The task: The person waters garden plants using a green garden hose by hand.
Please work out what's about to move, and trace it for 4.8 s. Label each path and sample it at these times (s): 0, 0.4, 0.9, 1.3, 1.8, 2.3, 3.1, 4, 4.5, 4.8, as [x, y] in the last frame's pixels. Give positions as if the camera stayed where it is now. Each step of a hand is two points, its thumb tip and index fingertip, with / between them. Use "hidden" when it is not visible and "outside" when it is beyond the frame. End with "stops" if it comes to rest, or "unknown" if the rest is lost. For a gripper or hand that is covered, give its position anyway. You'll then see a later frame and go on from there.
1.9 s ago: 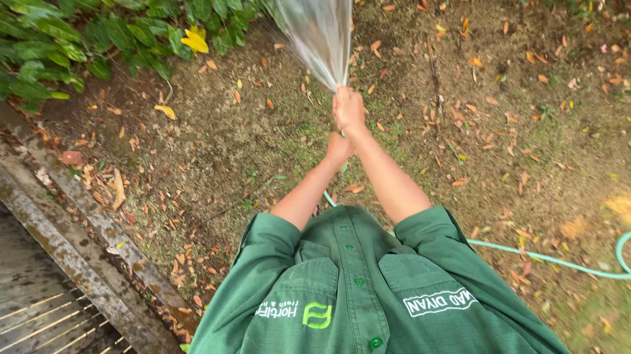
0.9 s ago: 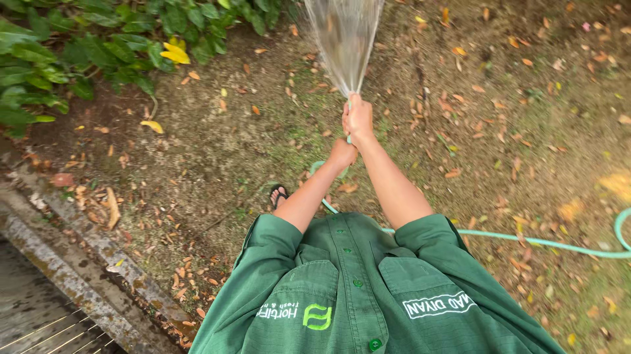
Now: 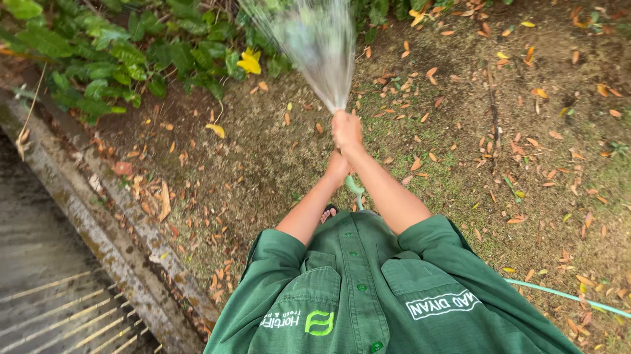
green garden hose: [353, 186] [367, 178] [417, 193] [425, 200] [420, 156] [414, 168] [429, 169] [415, 162] [435, 187] [439, 178]
left hand: [356, 151]/[355, 158] [394, 149]/[384, 157] [476, 174]/[458, 176] [499, 195]/[478, 195] [444, 129]/[436, 135] [456, 146]/[445, 154] [466, 145]/[462, 147] [440, 129]/[429, 140] [496, 184]/[481, 184] [489, 165]/[477, 169]
right hand: [338, 111]/[334, 128] [429, 105]/[414, 115] [542, 149]/[518, 152] [570, 177]/[545, 176] [455, 78]/[440, 95] [494, 100]/[473, 109] [496, 95]/[475, 110] [460, 76]/[446, 94] [565, 151]/[542, 155] [540, 123]/[516, 130]

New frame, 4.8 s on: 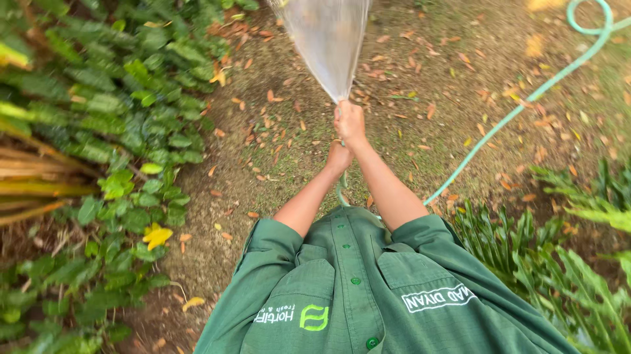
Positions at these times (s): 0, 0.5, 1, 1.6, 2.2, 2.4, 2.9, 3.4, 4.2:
green garden hose: [341, 191] [301, 201] [281, 239] [286, 231] [338, 209] [355, 211] [343, 212] [326, 194] [316, 187]
left hand: [357, 142]/[355, 151] [279, 165]/[286, 176] [242, 222]/[253, 227] [244, 207]/[256, 211] [348, 138]/[344, 150] [383, 138]/[374, 151] [341, 143]/[342, 149] [327, 143]/[327, 152] [332, 142]/[329, 152]
right hand: [343, 101]/[338, 118] [230, 154]/[245, 168] [196, 258]/[216, 255] [195, 230]/[214, 233] [338, 95]/[335, 113] [391, 92]/[381, 108] [300, 128]/[308, 139] [304, 100]/[303, 119] [325, 93]/[318, 109]

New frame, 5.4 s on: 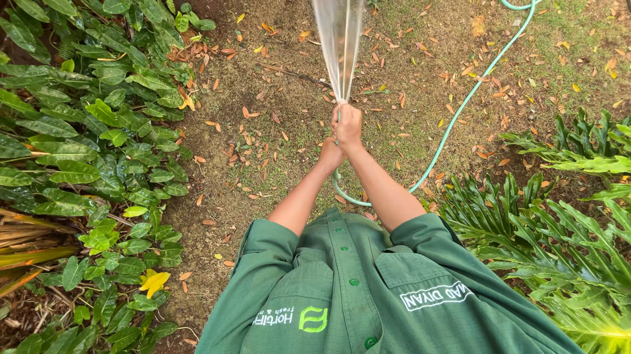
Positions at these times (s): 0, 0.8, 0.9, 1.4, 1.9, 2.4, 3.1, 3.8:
green garden hose: [338, 187] [345, 192] [346, 193] [352, 196] stops
left hand: [351, 143]/[347, 150] [355, 151]/[353, 156] [356, 152]/[354, 157] [361, 156]/[357, 164] [361, 158]/[357, 166] [362, 161]/[358, 164] [360, 163]/[356, 168] [360, 165]/[356, 172]
right hand: [344, 101]/[337, 118] [351, 112]/[344, 128] [353, 113]/[346, 127] [365, 116]/[357, 130] [362, 117]/[357, 130] [346, 125]/[343, 139] [342, 128]/[340, 143] [343, 128]/[340, 144]

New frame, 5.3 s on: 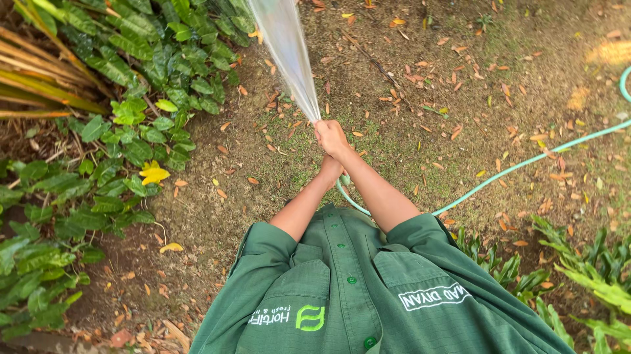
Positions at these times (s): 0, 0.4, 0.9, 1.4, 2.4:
green garden hose: [342, 191] [343, 194] [349, 202] stops
left hand: [350, 151]/[351, 158] [344, 158]/[345, 161] [347, 164]/[348, 164] [357, 164]/[352, 170] [349, 162]/[348, 160]
right hand: [317, 123]/[319, 138] [308, 134]/[313, 147] [311, 143]/[318, 157] [348, 123]/[344, 135] [309, 148]/[318, 159]

